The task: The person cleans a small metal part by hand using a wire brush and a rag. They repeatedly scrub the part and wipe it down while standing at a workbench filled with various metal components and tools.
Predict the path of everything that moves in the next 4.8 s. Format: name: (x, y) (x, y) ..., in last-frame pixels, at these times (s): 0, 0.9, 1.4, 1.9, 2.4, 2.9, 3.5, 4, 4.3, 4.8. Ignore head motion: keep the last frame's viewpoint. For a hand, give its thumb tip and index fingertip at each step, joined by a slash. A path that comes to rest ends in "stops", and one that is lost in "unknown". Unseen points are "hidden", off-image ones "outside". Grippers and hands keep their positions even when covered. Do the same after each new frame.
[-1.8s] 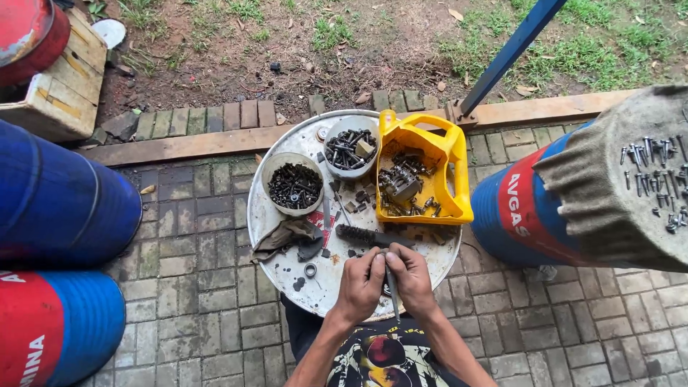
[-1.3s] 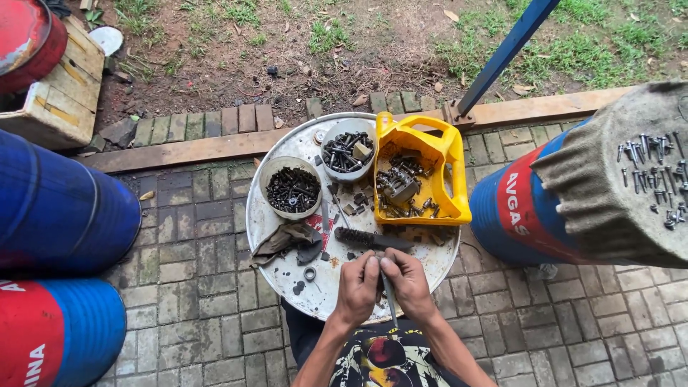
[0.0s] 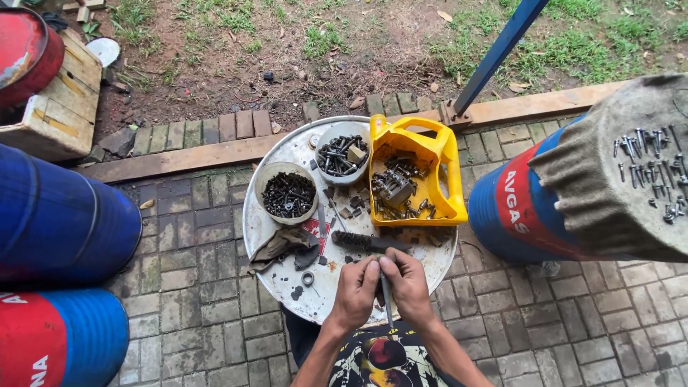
thin flat metal scraper: (387, 297) (389, 296) (382, 295) (385, 293) (381, 297) (394, 275) (386, 292) (385, 294) (380, 294) (389, 298)
small dark round metal part: (376, 261) (375, 260) (366, 269) (371, 262) (365, 265) (366, 273) stops
left hand: (379, 264)/(380, 286) (378, 266)/(384, 285) (363, 257)/(366, 277) (373, 264)/(381, 283) (364, 259)/(369, 279) (361, 261)/(367, 282) (365, 260)/(367, 282) (367, 269)/(365, 286) (364, 270)/(367, 291) (370, 270)/(374, 290)
right hand: (381, 260)/(387, 279) (379, 260)/(384, 276) (367, 269)/(374, 281) (378, 260)/(378, 273) (371, 273)/(379, 286) (399, 249)/(391, 255) (371, 268)/(370, 269) (372, 268)/(370, 269) (369, 266)/(370, 270) (374, 271)/(375, 276)

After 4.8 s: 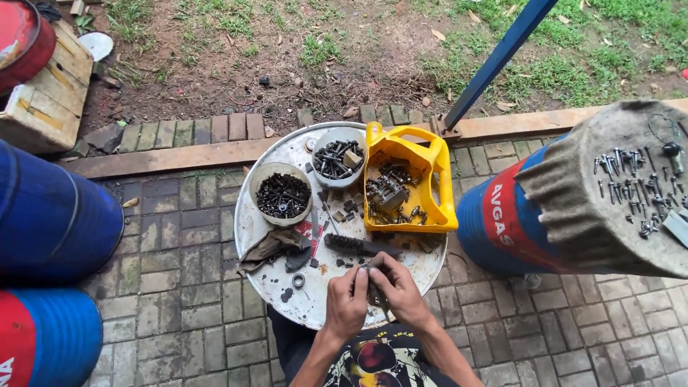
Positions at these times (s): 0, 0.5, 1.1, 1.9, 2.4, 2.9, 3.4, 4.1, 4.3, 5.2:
thin flat metal scraper: (382, 299) (381, 297) (392, 280) (376, 281) (374, 282) (375, 288) (371, 279) (371, 304) (370, 297) (376, 301)
small dark round metal part: (363, 272) (365, 276) (344, 276) (343, 276) (346, 281) (345, 284) (346, 290) (354, 283) (356, 281) (361, 284)
left hand: (364, 271)/(367, 291) (366, 278)/(371, 297) (339, 267)/(343, 288) (338, 266)/(337, 285) (343, 268)/(341, 292) (342, 270)/(339, 292) (343, 277)/(347, 295) (351, 281)/(358, 297) (358, 285)/(363, 297) (358, 282)/(358, 306)
right hand: (368, 272)/(369, 277) (369, 269)/(368, 283) (391, 255)/(384, 265) (354, 290)/(356, 281) (361, 287)/(363, 286) (365, 306)/(361, 289) (367, 273)/(362, 280) (360, 284)/(355, 277) (361, 278)/(362, 285) (366, 288)/(363, 283)

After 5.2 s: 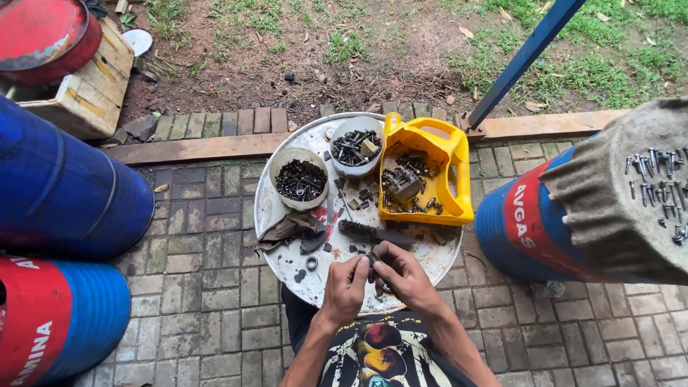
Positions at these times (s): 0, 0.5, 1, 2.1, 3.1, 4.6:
left hand: (366, 260)/(365, 284) (373, 270)/(372, 292) (373, 276)/(371, 298) (357, 261)/(363, 281) (360, 262)/(357, 280) (375, 265)/(381, 281)
right hand: (374, 265)/(371, 262) (373, 265)/(373, 276) (373, 267)/(379, 283) (366, 266)/(363, 276) (361, 262)/(366, 270) (377, 261)/(372, 266)

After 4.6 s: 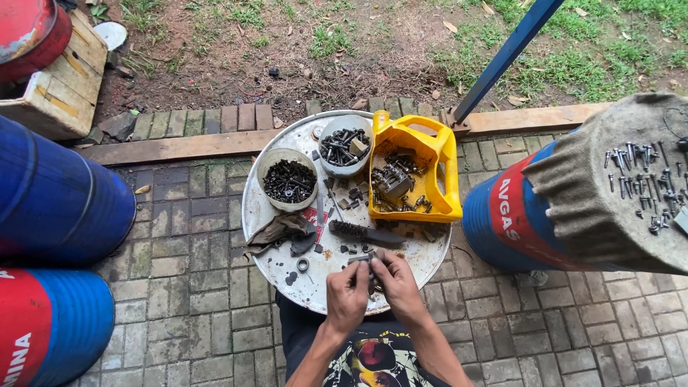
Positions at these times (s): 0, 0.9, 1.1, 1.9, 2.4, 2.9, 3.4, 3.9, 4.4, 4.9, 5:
thin flat metal scraper: (376, 275) (372, 276) (372, 276) (364, 274) (368, 278) (380, 280) (374, 292) (375, 291) (375, 291) (370, 276) (370, 276)
small dark round metal part: (369, 266) (363, 268) (359, 267) (353, 266) (355, 267) (348, 271) (358, 270) (359, 269) stops
left hand: (368, 268)/(374, 283) (363, 268)/(364, 289) (356, 265)/(357, 287) (348, 264)/(352, 286) (352, 261)/(357, 283) (353, 264)/(352, 286) (357, 265)/(356, 287) (358, 267)/(364, 282) (361, 266)/(362, 282) stops

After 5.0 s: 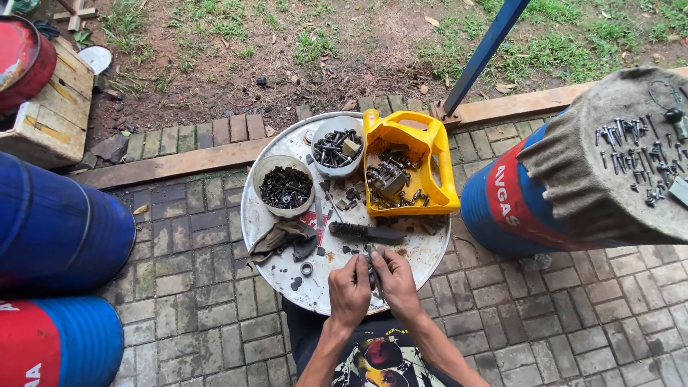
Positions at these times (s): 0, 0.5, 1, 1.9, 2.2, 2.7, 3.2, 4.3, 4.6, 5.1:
thin flat metal scraper: (373, 273) (374, 283) (370, 277) (369, 276) (368, 278) (376, 270) (381, 273) (382, 299) (364, 300) (352, 313)
small dark round metal part: (365, 263) (362, 262) (363, 265) (361, 267) (359, 266) (370, 265) (370, 262) (364, 276) (338, 277) (336, 288)
left hand: (366, 260)/(369, 277) (359, 257)/(365, 274) (361, 261)/(365, 278) (362, 268)/(365, 278) (358, 264)/(362, 278) (372, 267)/(375, 276) (369, 264)/(373, 277) (359, 266)/(357, 301) (339, 273)/(337, 291) (339, 285)/(329, 304)
right hand: (371, 255)/(365, 265) (365, 268)/(367, 268) (366, 265)/(367, 272) (364, 259)/(359, 268) (362, 268)/(361, 271) (373, 253)/(368, 265) (374, 251)/(368, 261) (370, 270)/(370, 283) (354, 269)/(357, 280) (343, 283)/(349, 293)

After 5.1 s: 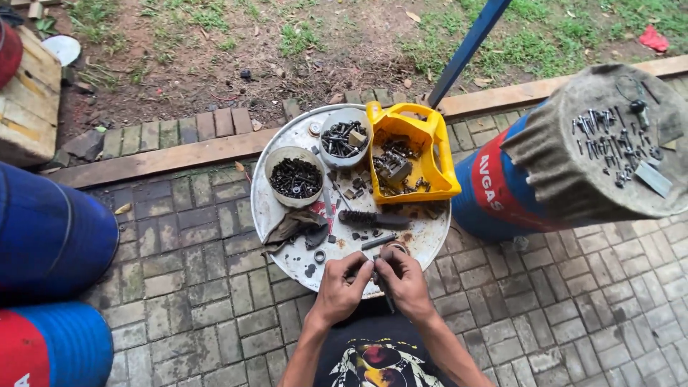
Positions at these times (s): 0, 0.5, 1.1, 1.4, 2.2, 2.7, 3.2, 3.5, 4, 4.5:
thin flat metal scraper: (385, 288) (387, 279) (379, 266) (371, 268) (369, 263) (370, 260) (382, 253) (379, 267) (367, 264) (371, 264)
small dark round metal part: (369, 266) (373, 259) (364, 240) (355, 244) (355, 234) (356, 234) (344, 242) (344, 243) (354, 240) (361, 241)
left hand: (372, 263)/(363, 281) (376, 258)/(374, 273) (364, 243)/(365, 257) (355, 244)/(354, 262) (354, 236)/(357, 252) (356, 235)/(358, 249) (349, 232)/(350, 252) (349, 235)/(350, 252) (354, 241)/(355, 253) (363, 242)/(361, 255)
right hand: (375, 260)/(379, 271) (378, 246)/(376, 261) (368, 244)/(366, 251) (361, 247)/(359, 254) (359, 240)/(358, 246) (363, 235)/(357, 241) (382, 228)/(369, 242) (366, 240)/(363, 222) (359, 240)/(356, 246) (364, 239)/(368, 252)

